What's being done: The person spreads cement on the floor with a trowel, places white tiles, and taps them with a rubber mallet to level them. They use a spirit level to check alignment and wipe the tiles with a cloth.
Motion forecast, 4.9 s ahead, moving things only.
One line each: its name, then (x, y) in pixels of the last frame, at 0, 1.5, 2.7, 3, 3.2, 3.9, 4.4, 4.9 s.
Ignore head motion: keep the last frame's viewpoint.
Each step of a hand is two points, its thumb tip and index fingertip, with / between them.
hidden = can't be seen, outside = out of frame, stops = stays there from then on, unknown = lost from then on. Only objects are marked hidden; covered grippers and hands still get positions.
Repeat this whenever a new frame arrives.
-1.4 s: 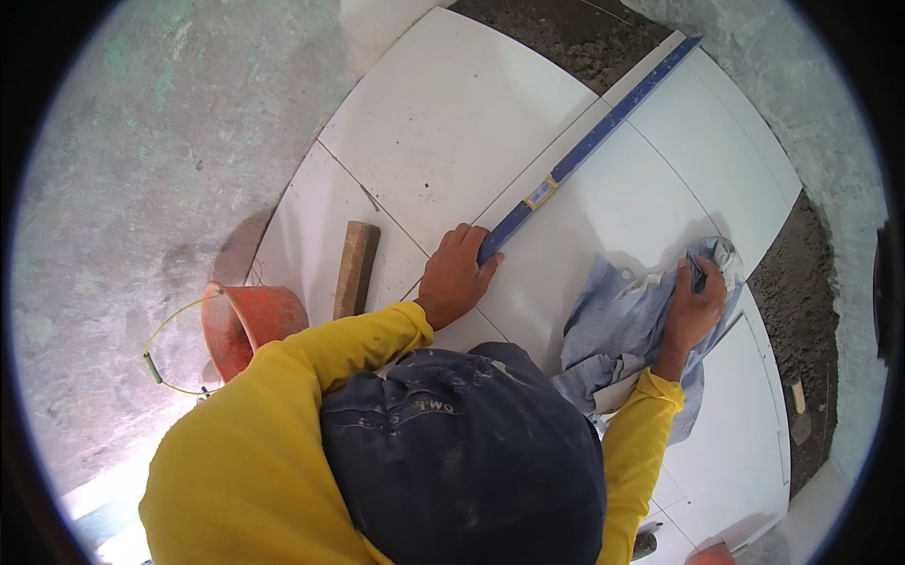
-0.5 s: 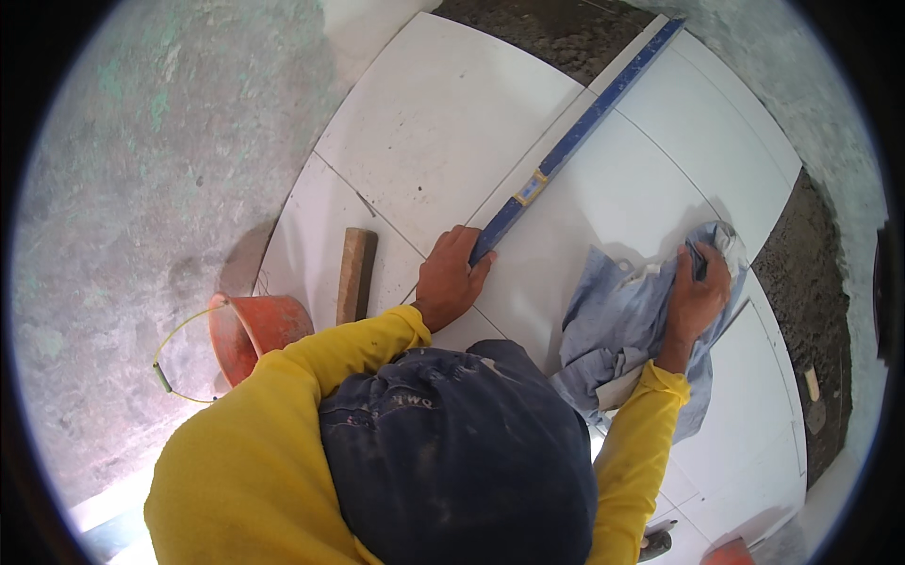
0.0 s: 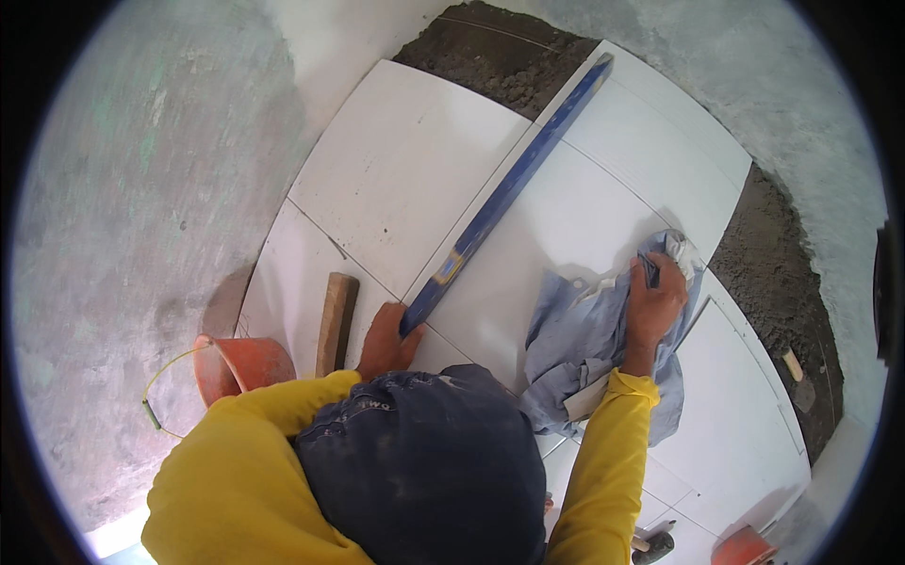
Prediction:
blue spirit level: (452, 267) (325, 275) (275, 220) (238, 194) (256, 214) (299, 237) (340, 160) (340, 160)
blue-grey cloth: (594, 339) (586, 325) (377, 262) stops
left hand: (423, 328)/(408, 314) (328, 327)/(305, 317) (257, 289)/(233, 266) (218, 244)/(194, 221) (243, 258)/(222, 235) (279, 285)/(268, 272) (532, 148)/(540, 124) (628, 141)/(632, 116)
right hand: (640, 264)/(653, 258) (608, 336)/(621, 301) (545, 355)/(554, 330) (563, 356)/(570, 331) (580, 359)/(588, 337) (553, 363)/(565, 338) (540, 369)/(554, 354) (539, 381)/(552, 369)

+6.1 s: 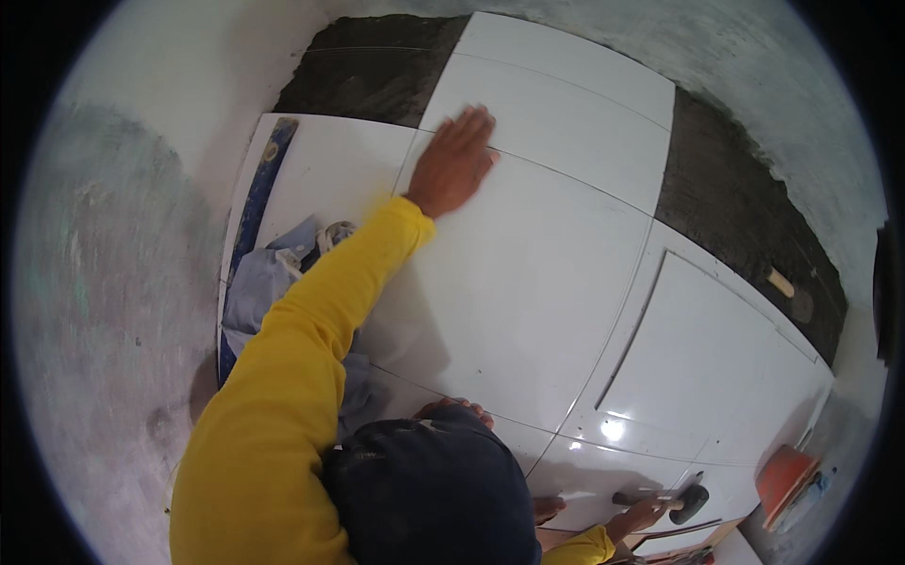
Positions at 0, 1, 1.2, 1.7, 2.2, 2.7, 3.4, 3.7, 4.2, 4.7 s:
rubber mallet: (676, 503) (731, 223) (669, 109) (652, 77) (647, 66) (640, 70) (873, 274) hidden outside (291, 8)
left hand: (492, 156)/(485, 119) (578, 111)/(561, 68) (586, 107)/(574, 58) (583, 109)/(573, 56) (591, 112)/(582, 58) (599, 113)/(578, 64) (479, 175)/(460, 136) (459, 168)/(428, 132) (495, 196)/(471, 156) (496, 186)/(474, 148)
right hand: (659, 491)/(664, 498) (699, 275)/(710, 268) (668, 168)/(683, 162) (658, 123)/(675, 113) (660, 122)/(673, 112) (651, 119)/(668, 107) (851, 313)/(852, 302) unknown

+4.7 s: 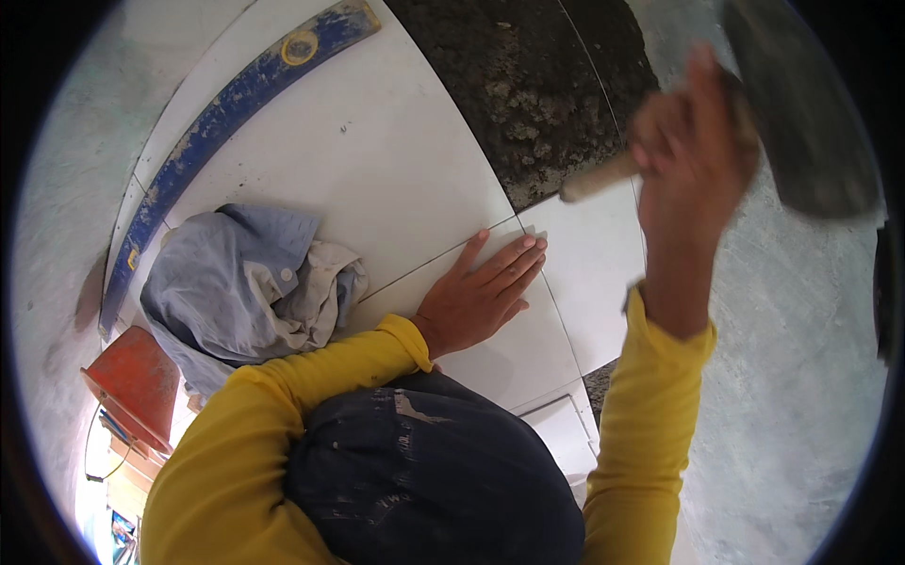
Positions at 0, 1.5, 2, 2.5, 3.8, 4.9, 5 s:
rubber mallet: (749, 116) (534, 32) (558, 42) (608, 25) (610, 36) (843, 244) (836, 285)
right hand: (697, 68)/(680, 97) (469, 22)/(494, 44) (488, 34)/(505, 53) (553, 8)/(566, 41) (528, 21)/(549, 49) (810, 185)/(794, 193) (823, 243)/(806, 253)

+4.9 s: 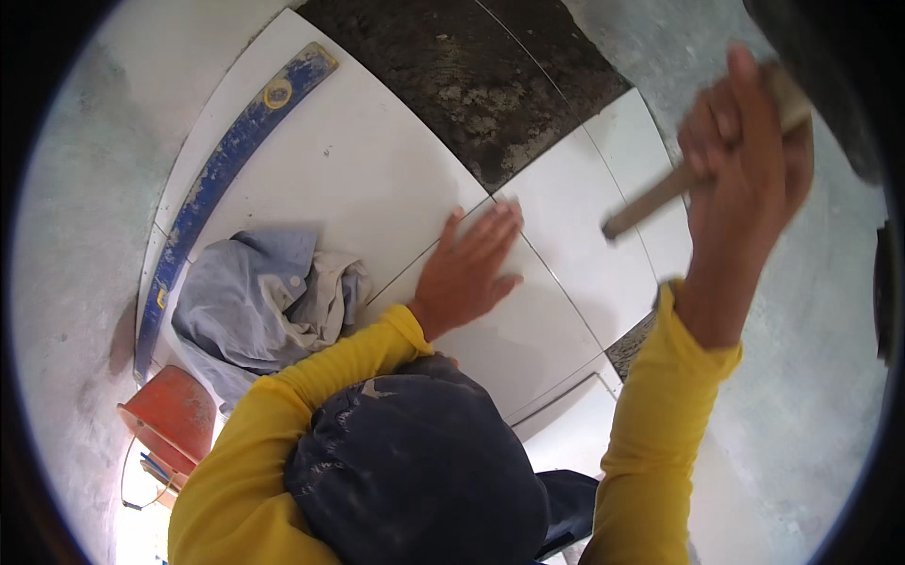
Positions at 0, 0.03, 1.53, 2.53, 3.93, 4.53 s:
rubber mallet: (785, 106) (797, 151) (560, 359) (505, 390) (619, 327) (619, 329)
left hand: (517, 268)/(517, 219) (512, 259)/(511, 209) (503, 245)/(514, 198) (541, 318)/(573, 295) (542, 327)/(584, 306) (542, 325)/(583, 307)
right hand: (724, 63)/(717, 79) (761, 112)/(755, 134) (557, 358)/(540, 347) (496, 393)/(499, 380) (610, 336)/(608, 327) (610, 338)/(610, 328)

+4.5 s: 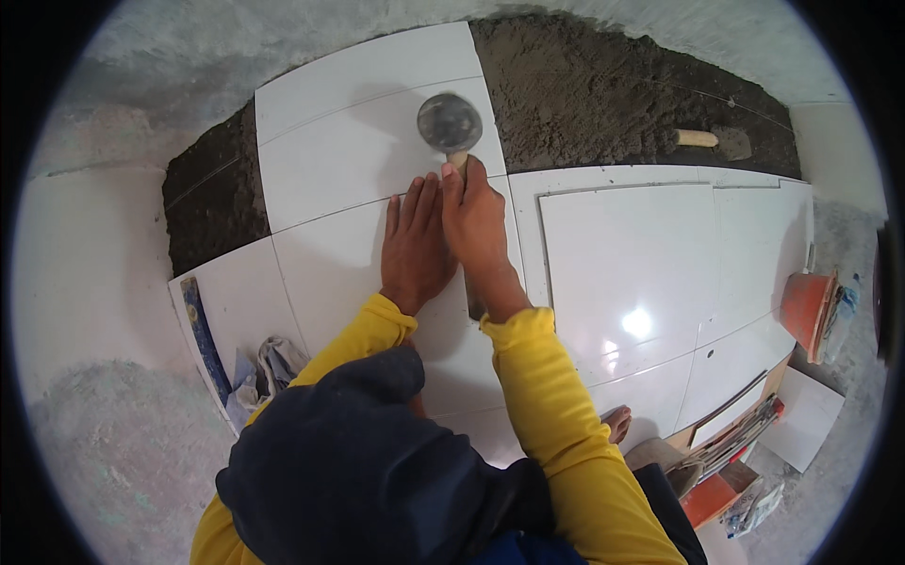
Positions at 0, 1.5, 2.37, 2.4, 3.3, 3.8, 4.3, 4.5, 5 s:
rubber mallet: (455, 151) (416, 146) (369, 208) (371, 211) (728, 383) (711, 412) stops
small cement lump: (710, 355) (710, 355) (710, 355) (710, 355) (710, 355) (710, 355) (711, 346) (704, 345) (795, 267)
left hand: (455, 234)/(444, 183) (430, 218)/(411, 183) (416, 234)/(401, 199) (416, 235)/(401, 200) (398, 230)/(388, 196) (428, 257)/(418, 219) (415, 257)/(407, 218) (412, 258)/(404, 220) (421, 261)/(414, 224)
right hand: (450, 168)/(464, 160) (468, 107)/(467, 121) (386, 232)/(409, 209) (386, 236)/(410, 212) (717, 367)/(724, 377) (703, 398)/(704, 409) (705, 348)/(714, 339) (702, 351)/(705, 341) (794, 278)/(794, 261)

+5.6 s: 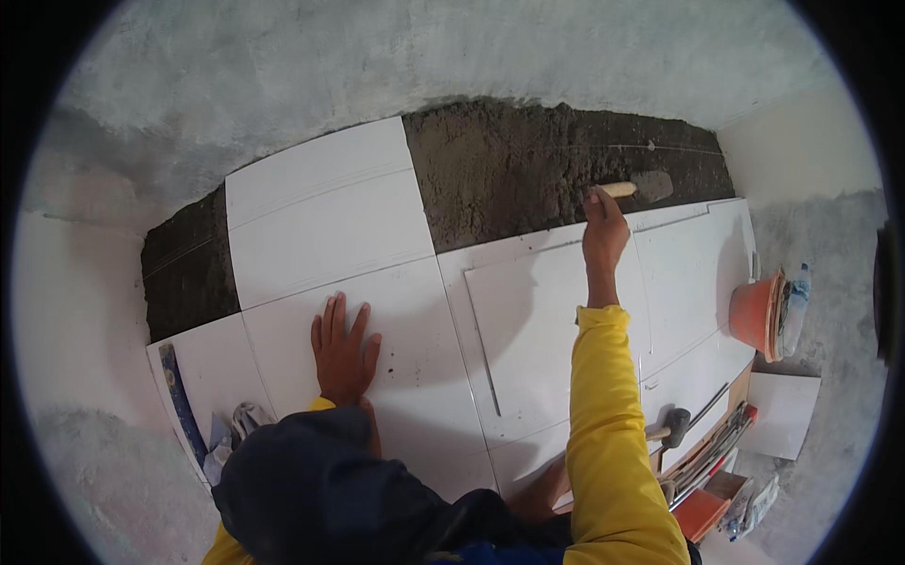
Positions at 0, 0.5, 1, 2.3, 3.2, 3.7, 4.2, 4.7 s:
white rectangular tile: (544, 322) (544, 322) (544, 322) (566, 330) (297, 330) (294, 328) (293, 331) (314, 320)
left hand: (375, 335)/(364, 305) (376, 340)/(366, 307) (442, 342)/(425, 320) (461, 306)/(468, 335) (193, 331)/(214, 333) (199, 322)/(220, 340) (202, 325)/(206, 343) (310, 206)/(292, 201)
right hand: (599, 195)/(600, 187) (597, 211)/(595, 204) (586, 397)/(585, 398) (618, 374)/(588, 372) (399, 343)/(411, 326) (402, 338)/(410, 332) (400, 338)/(404, 335) (456, 480)/(461, 471)

